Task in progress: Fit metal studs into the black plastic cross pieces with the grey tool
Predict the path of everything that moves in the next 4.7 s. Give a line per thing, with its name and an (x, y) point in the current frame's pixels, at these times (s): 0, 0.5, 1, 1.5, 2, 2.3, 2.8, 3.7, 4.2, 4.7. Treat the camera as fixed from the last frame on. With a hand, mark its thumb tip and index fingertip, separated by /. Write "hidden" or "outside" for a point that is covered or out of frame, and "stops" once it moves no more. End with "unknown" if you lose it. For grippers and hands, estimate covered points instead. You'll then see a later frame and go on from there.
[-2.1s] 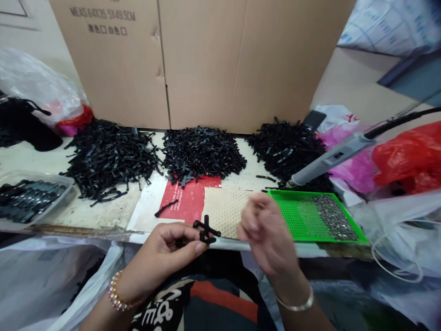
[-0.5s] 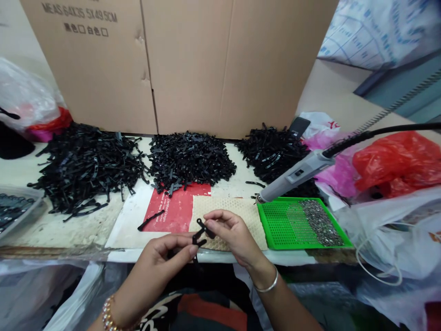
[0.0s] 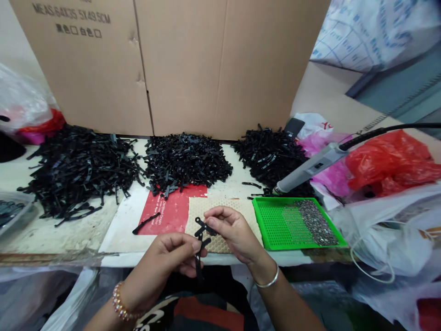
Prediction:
black plastic cross assembly: (202, 239) (203, 236) (202, 235) (203, 236) (203, 230) (203, 228) (203, 228) (206, 221) (227, 210) (249, 217)
grey electric screwdriver: (310, 168) (310, 168) (310, 168) (310, 168) (310, 168) (310, 168) (310, 168) (310, 168) (310, 168) (325, 179)
left hand: (202, 242)/(203, 250) (203, 238)/(203, 249) (201, 237)/(200, 247) (203, 235)/(201, 246) (205, 227)/(205, 237) (206, 227)/(205, 235) (205, 227)/(205, 236) (209, 218)/(205, 214) (233, 207)/(228, 206) (257, 215)/(250, 214)
right hand: (208, 221)/(206, 217) (212, 219)/(210, 215) (212, 217)/(210, 215) (213, 217)/(212, 214) (209, 225)/(212, 212) (207, 221)/(209, 210) (207, 219)/(208, 208) (211, 229)/(212, 224) (279, 214)/(316, 194) unknown

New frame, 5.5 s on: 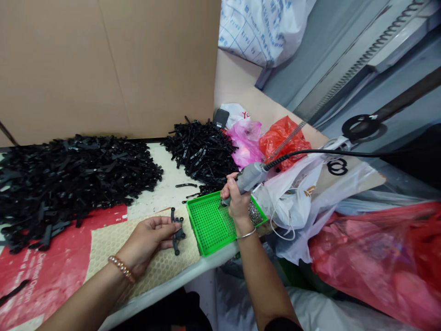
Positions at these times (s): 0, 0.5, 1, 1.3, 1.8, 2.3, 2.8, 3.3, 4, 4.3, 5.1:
grey electric screwdriver: (245, 182) (244, 181) (221, 186) (210, 186) (211, 187) (209, 191) (203, 187) (190, 183) (236, 178) (250, 185) (246, 184)
left hand: (182, 226)/(178, 226) (182, 226)/(177, 226) (183, 226)/(175, 227) (185, 226)/(175, 228) (186, 225)/(176, 227) (185, 225)/(177, 228) (185, 226)/(177, 229) (185, 226)/(176, 228) (179, 223)/(175, 224) (174, 220)/(172, 221) (174, 219)/(173, 220)
right hand: (230, 179)/(230, 178) (227, 179)/(228, 179) (213, 176)/(208, 172) (197, 179)/(196, 177) (197, 182)/(197, 179) (195, 186)/(195, 183) (184, 189)/(186, 186) (173, 190)/(174, 184) (220, 176)/(218, 168) (236, 181)/(230, 178) (231, 183)/(228, 181)

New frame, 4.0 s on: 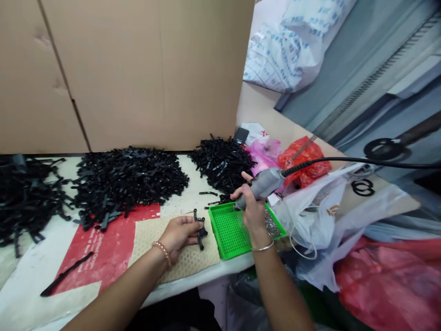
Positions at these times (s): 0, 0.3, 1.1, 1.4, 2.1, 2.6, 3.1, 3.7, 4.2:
grey electric screwdriver: (259, 188) (269, 195) (265, 195) (263, 196) (239, 198) (240, 200) (241, 201) (235, 204) (278, 190)
right hand: (244, 185)/(241, 179) (257, 191)/(251, 189) (252, 193)/(248, 192) (251, 193)/(247, 193) (227, 197)/(219, 195) (225, 199)/(219, 197) (226, 202)/(219, 199) (217, 212)/(212, 211) (260, 189)/(253, 185)

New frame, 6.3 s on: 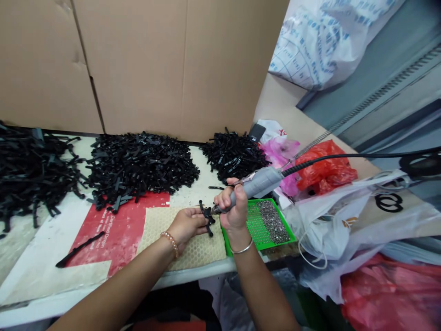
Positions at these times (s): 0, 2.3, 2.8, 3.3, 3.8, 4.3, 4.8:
black plastic cross assembly: (207, 217) outside hidden hidden hidden hidden hidden
grey electric screwdriver: (251, 188) (260, 182) stops
curved black plastic strip: (80, 247) (80, 247) (80, 247) (80, 247) (103, 237) (140, 226) (128, 255)
left hand: (214, 222)/(212, 213) outside outside (40, 245)/(50, 238) (89, 246)/(96, 245) outside outside

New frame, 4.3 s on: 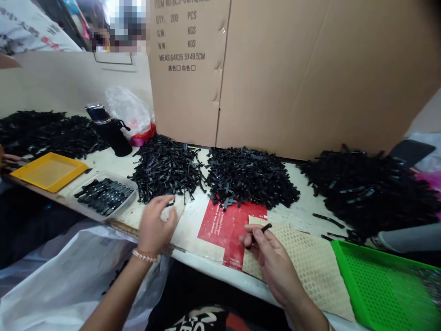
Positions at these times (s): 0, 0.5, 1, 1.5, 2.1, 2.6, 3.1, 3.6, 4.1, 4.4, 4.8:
curved black plastic strip: (260, 233) (247, 254) (255, 260) (255, 253) (202, 232) (248, 287) (257, 294) (272, 304) (269, 298) (267, 287) (270, 283)
curved black plastic strip: (167, 204) (162, 204) (252, 264) (262, 260) (198, 222) (247, 254) (262, 272) (286, 282) (289, 280) (283, 267) (280, 258)
black plastic cross piece: hidden hidden hidden hidden (223, 208) (254, 257) (272, 270) (292, 279) (292, 272) (287, 264) (284, 253)
left hand: (178, 211)/(181, 202) (163, 206)/(163, 204) (256, 263)/(254, 258) (270, 268)/(269, 277) (203, 224)/(202, 228) (250, 262)/(252, 270) (270, 282)/(268, 291) (292, 291)/(285, 305) (295, 292)/(285, 305) (295, 278)/(282, 287) (295, 271)/(274, 279)
right hand: (254, 231)/(242, 230) (241, 254)/(235, 258) (264, 275)/(260, 259) (270, 284)/(264, 274) (224, 210)/(223, 210) (265, 266)/(259, 265) (279, 261)/(265, 263) (297, 270)/(287, 273) (293, 264)/(285, 271) (288, 258)/(279, 260) (287, 260)/(278, 248)

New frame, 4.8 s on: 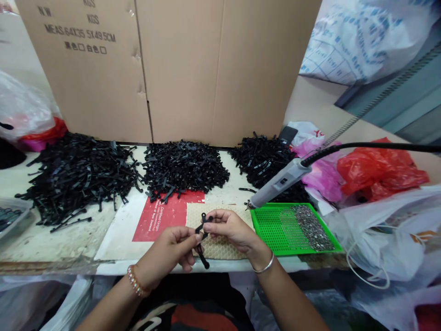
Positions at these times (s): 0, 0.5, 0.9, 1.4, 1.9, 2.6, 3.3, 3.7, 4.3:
curved black plastic strip: (202, 255) (204, 255) (202, 254) (201, 239) (202, 243) (200, 246) (201, 243) stops
curved black plastic strip: (198, 230) (199, 229) (197, 227) (179, 223) (179, 225) (179, 225) (182, 221) stops
black plastic cross piece: (205, 224) (206, 224) (205, 221) (193, 224) (195, 227) (195, 227) (197, 224) stops
left hand: (208, 236)/(197, 249) (208, 234)/(201, 247) (204, 232)/(200, 245) (195, 224)/(185, 212) (198, 229)/(187, 210) (198, 228)/(187, 210) (200, 226)/(187, 208) (200, 226)/(188, 208) (197, 223)/(188, 209)
right hand: (205, 229)/(204, 223) (205, 229)/(206, 221) (203, 226)/(204, 219) (200, 228)/(198, 225) (202, 238)/(199, 227) (201, 230)/(202, 226) (203, 228)/(207, 222) (204, 227)/(207, 222) (200, 225)/(204, 220)

